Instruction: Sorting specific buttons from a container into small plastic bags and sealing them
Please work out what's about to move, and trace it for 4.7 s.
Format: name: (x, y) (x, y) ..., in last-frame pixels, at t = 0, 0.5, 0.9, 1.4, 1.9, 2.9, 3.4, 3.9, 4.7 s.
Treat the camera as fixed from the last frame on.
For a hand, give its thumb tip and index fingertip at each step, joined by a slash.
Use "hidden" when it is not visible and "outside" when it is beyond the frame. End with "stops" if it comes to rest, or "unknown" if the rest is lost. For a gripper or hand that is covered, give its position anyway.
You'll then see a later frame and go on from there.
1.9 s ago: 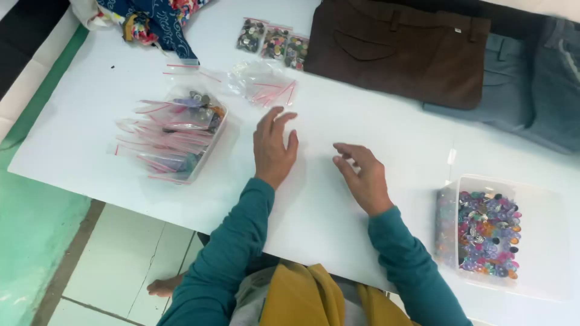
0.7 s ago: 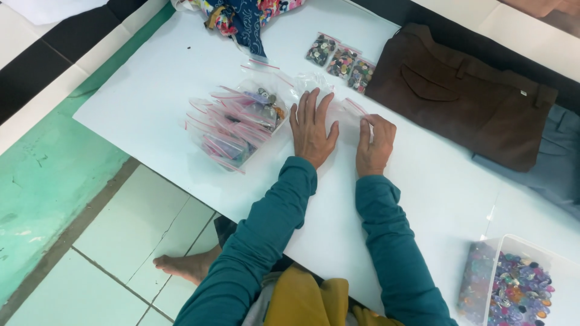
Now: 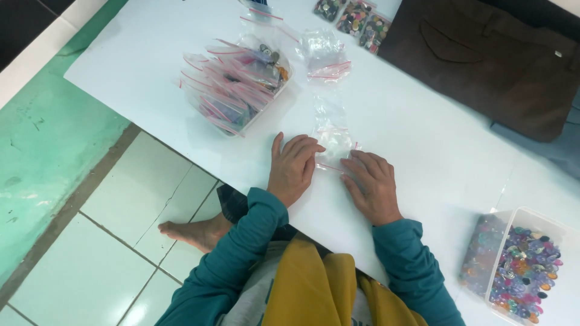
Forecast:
small clear zip bag with red seal: (333, 151) (343, 163) (330, 165) stops
left hand: (313, 155)/(323, 150) (347, 167)/(342, 134) (495, 248)/(520, 231) (502, 269)/(515, 237) (498, 273)/(500, 256) (482, 281)/(513, 248) (490, 265)/(518, 243) (536, 265)/(562, 261) (553, 254)/(576, 268)
right hand: (343, 176)/(342, 162) (379, 200)/(376, 187) (518, 273)/(527, 257) (519, 281)/(565, 253) (534, 317)/(549, 286) (518, 311)/(535, 276) (531, 285)/(551, 263) (543, 283)/(559, 265) outside

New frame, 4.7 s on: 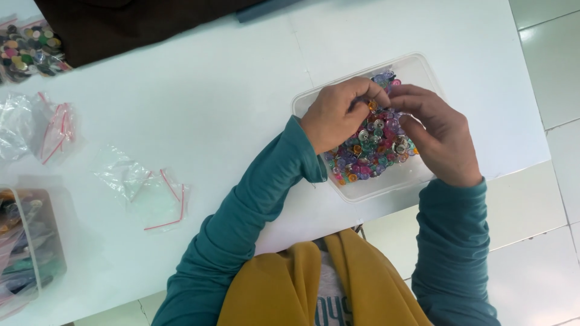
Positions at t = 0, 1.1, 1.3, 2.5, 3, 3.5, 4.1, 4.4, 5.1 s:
silver metal button: hidden hidden hidden hidden (334, 126) (223, 130) (226, 134) (220, 136) (219, 138)
silver metal button: hidden hidden hidden hidden (376, 106) (227, 153) (230, 131) (227, 127) (227, 127)
left hand: (363, 105)/(385, 102) (375, 121)/(386, 111) (367, 130)/(379, 119) (373, 122)/(381, 111) (336, 139)/(334, 137) (227, 136)/(217, 115) (229, 142)/(223, 116) (218, 140)/(216, 115) (352, 161)/(353, 161)
right hand: (404, 119)/(389, 104) (412, 126)/(387, 92) (410, 126)/(383, 99) (392, 127)/(384, 121) (379, 113)/(386, 106) (231, 151)/(230, 144) (235, 130)/(232, 123) (240, 137)/(231, 126) (373, 171)/(365, 153)

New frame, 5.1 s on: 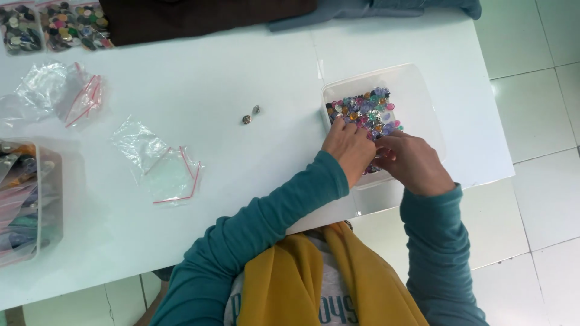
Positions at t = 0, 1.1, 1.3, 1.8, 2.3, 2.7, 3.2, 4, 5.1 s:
silver metal button: hidden hidden hidden hidden hidden hidden hidden (379, 110) (272, 166)
left hand: (360, 155)/(362, 155) (277, 150)/(276, 147) (254, 148)/(254, 143) (251, 146)/(249, 140) (329, 138)/(334, 130) (370, 142)/(364, 148) (363, 131)/(357, 145) (358, 128)/(367, 123) (255, 179)/(261, 152)
right hand: (379, 164)/(372, 148) (329, 142)/(324, 138) (266, 147)/(258, 142) (266, 142)/(259, 132) (340, 141)/(335, 132) (383, 111)/(373, 105) (388, 119)/(374, 113) (380, 109)/(380, 102) (269, 169)/(265, 163)

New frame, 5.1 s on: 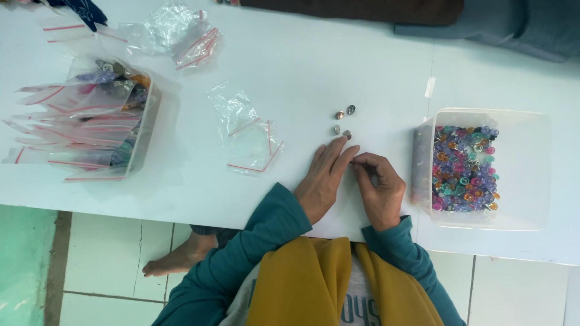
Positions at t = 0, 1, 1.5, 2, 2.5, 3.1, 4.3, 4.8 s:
left hand: (335, 169)/(356, 145) (336, 155)/(339, 144) (419, 168)/(432, 159) (458, 156)/(457, 144) (454, 160)/(458, 149) (464, 151)/(477, 136) (500, 135)/(500, 123) (501, 128)/(509, 118)
right hand: (356, 164)/(356, 158) (354, 160)/(354, 152) (431, 184)/(433, 176) (488, 161)/(485, 149) (479, 157)/(479, 153) (484, 149)/(480, 146) (475, 162)/(475, 151) (448, 156)/(448, 147)

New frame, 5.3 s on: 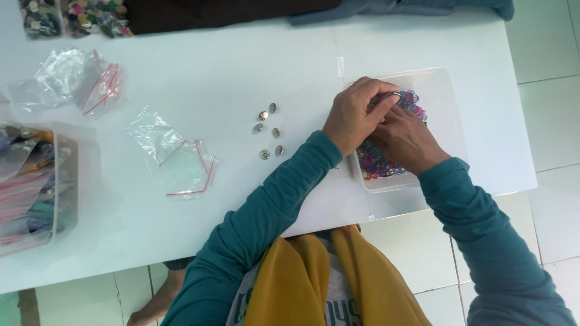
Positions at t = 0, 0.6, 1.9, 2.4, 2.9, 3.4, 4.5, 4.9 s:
silver metal button: (396, 94) (289, 175) (265, 169) stops
silver metal button: hidden (353, 172) (280, 169) stops
left hand: (397, 97)/(397, 84) (279, 181)/(281, 171) (364, 126)/(364, 123) (362, 116)/(361, 125) (364, 110)/(368, 123) (289, 162)/(279, 163) (210, 201)/(208, 194) (224, 217)/(221, 209)
right hand: (365, 133)/(365, 127) (346, 172)/(350, 170) (378, 127)/(373, 122) (374, 129)/(373, 127) (377, 132)/(379, 126) (361, 170)/(370, 169) (244, 185)/(243, 178) (193, 185)/(191, 171)

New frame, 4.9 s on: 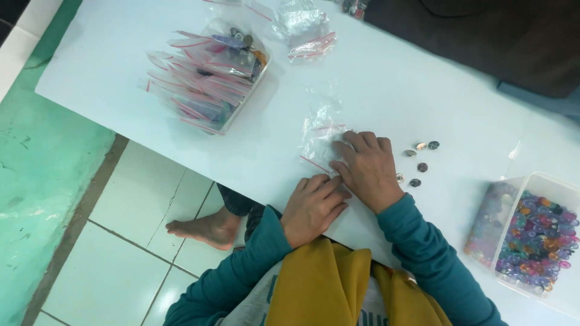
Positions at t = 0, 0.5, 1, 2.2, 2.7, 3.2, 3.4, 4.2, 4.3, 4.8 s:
small clear zip bag with red seal: (324, 149) (341, 150) (453, 123) (432, 126) (428, 132) (418, 124) (418, 118) (419, 123) (420, 125) (421, 129)
silver metal button: (433, 145) (433, 145) (433, 145) (433, 145) (433, 145) (433, 145) (431, 141) (434, 136) (444, 134) (440, 130)
left hand: (347, 204)/(347, 195) (338, 179)/(341, 167) (448, 122)/(448, 117) (442, 126)/(422, 132) (443, 147)/(452, 114) (433, 138)/(441, 105) (433, 133)/(439, 98) (432, 139)/(441, 105) (432, 142)/(441, 107) (433, 146)/(442, 113)
right hand: (334, 162)/(339, 149) (365, 153)/(363, 152) (474, 131)/(470, 125) (442, 134)/(445, 130) (434, 137)/(437, 145) (455, 132)/(448, 128) (435, 139)/(442, 133) (438, 136)/(442, 129) (449, 134)/(452, 126) (446, 135)/(451, 125)

